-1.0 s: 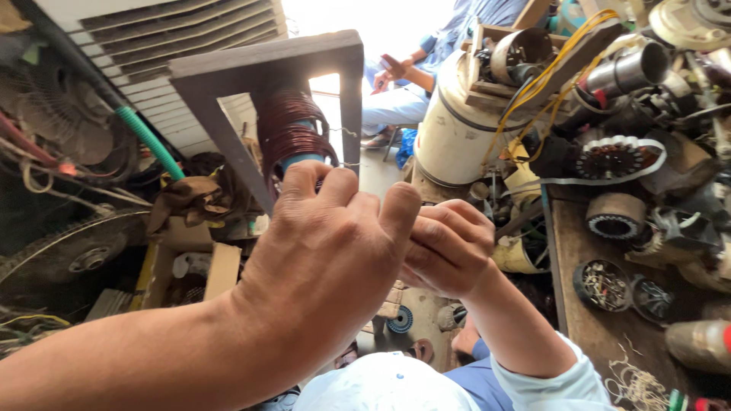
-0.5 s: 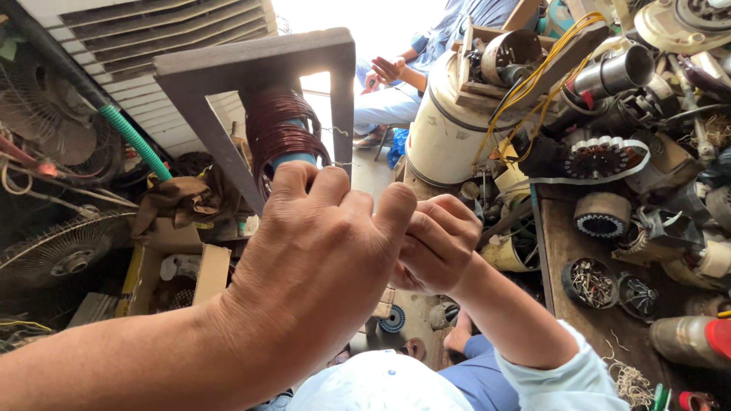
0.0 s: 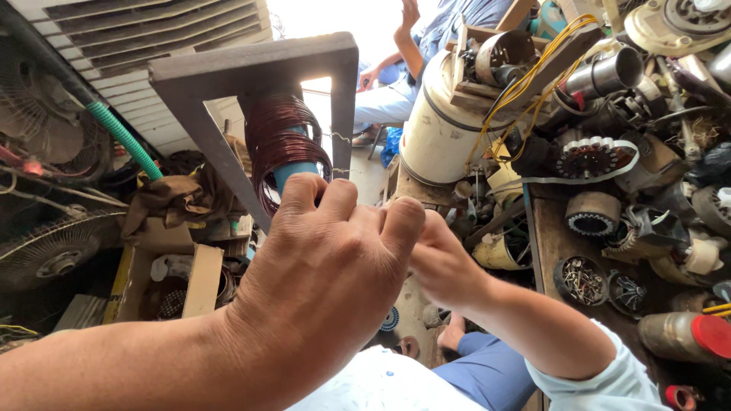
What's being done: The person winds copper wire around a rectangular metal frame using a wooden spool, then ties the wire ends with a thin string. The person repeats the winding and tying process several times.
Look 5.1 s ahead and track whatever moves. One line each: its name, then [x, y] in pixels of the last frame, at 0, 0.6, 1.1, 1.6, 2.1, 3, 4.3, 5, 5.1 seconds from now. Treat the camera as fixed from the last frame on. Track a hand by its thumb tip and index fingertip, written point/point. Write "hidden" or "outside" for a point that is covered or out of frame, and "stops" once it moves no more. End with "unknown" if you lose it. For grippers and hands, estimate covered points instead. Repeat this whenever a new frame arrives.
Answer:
metal winding frame with copper wire spool: [281, 137] [282, 132] [285, 134] [282, 134] [284, 134] [306, 134] [353, 120] [339, 352] [337, 366]
left hand: [375, 261]/[388, 221] [379, 250]/[385, 214] [373, 256]/[382, 221] [375, 253]/[382, 219] [366, 256]/[374, 223] [340, 329]/[395, 152] [265, 142]/[310, 132] [226, 379]/[263, 362] [202, 376]/[209, 314]
right hand: [380, 250]/[376, 246] [388, 241]/[397, 241] [386, 245]/[387, 244] [380, 260]/[397, 252] [392, 237]/[377, 243] [383, 229]/[397, 208] outside [331, 335]/[323, 271] [361, 349]/[393, 255]

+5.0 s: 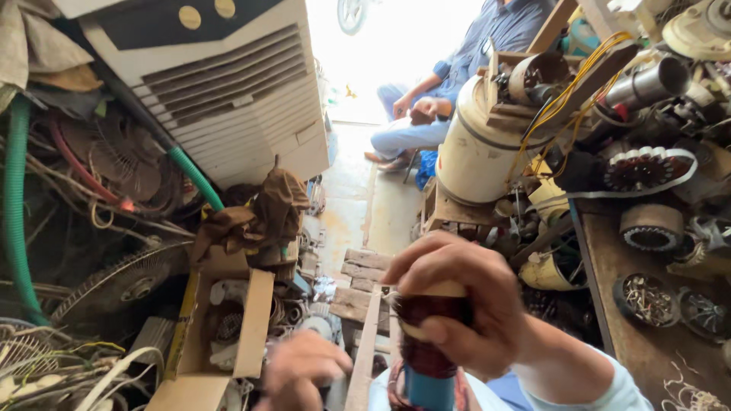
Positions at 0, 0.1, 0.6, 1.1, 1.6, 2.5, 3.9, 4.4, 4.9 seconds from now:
metal winding frame with copper wire spool: [428, 348] [429, 360] [428, 379] [432, 360] [435, 366] [423, 358] [418, 358] [416, 338] [351, 255]
left hand: [307, 386]/[336, 372] [294, 378]/[293, 324] [416, 354]/[419, 291] [415, 351]/[419, 294] [417, 354]/[419, 316] [402, 319]/[392, 272] [401, 314]/[380, 289] [416, 323]/[400, 300] [422, 148]/[403, 153]
right hand: [422, 333]/[406, 279] [451, 344]/[470, 263] [469, 356]/[528, 283] [447, 352]/[500, 292] [447, 366]/[480, 307] [433, 312]/[449, 276] [431, 334]/[444, 293] [436, 252]/[395, 261] [428, 151]/[403, 142]

